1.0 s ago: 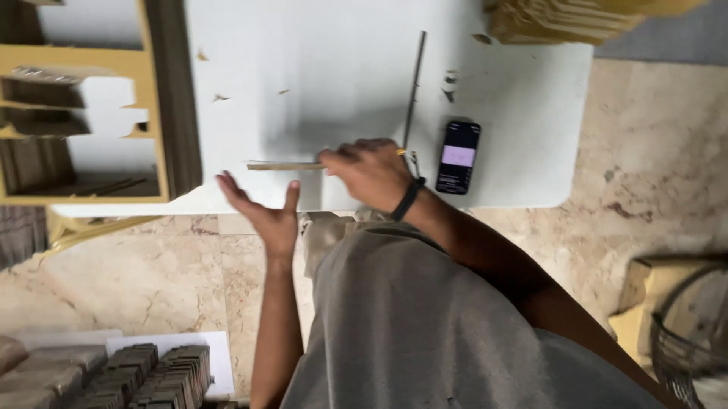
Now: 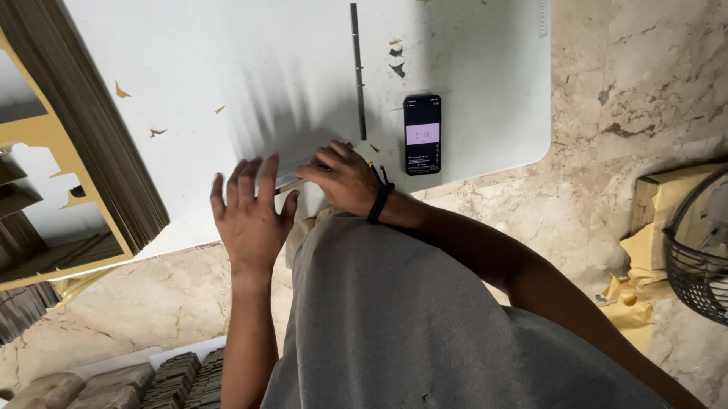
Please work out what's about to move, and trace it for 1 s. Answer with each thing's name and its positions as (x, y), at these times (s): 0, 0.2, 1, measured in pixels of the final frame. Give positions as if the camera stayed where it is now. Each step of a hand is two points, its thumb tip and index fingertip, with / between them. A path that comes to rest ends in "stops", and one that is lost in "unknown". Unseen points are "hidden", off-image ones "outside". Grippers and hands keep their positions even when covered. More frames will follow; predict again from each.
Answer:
stack of flat yellow printed cardboard box blanks: (298, 182) (301, 185) (336, 161)
left hand: (293, 189)/(273, 155) (290, 193)/(282, 187) (299, 175)/(294, 191)
right hand: (308, 166)/(307, 178) (312, 171)/(315, 184) (400, 174)/(387, 142)

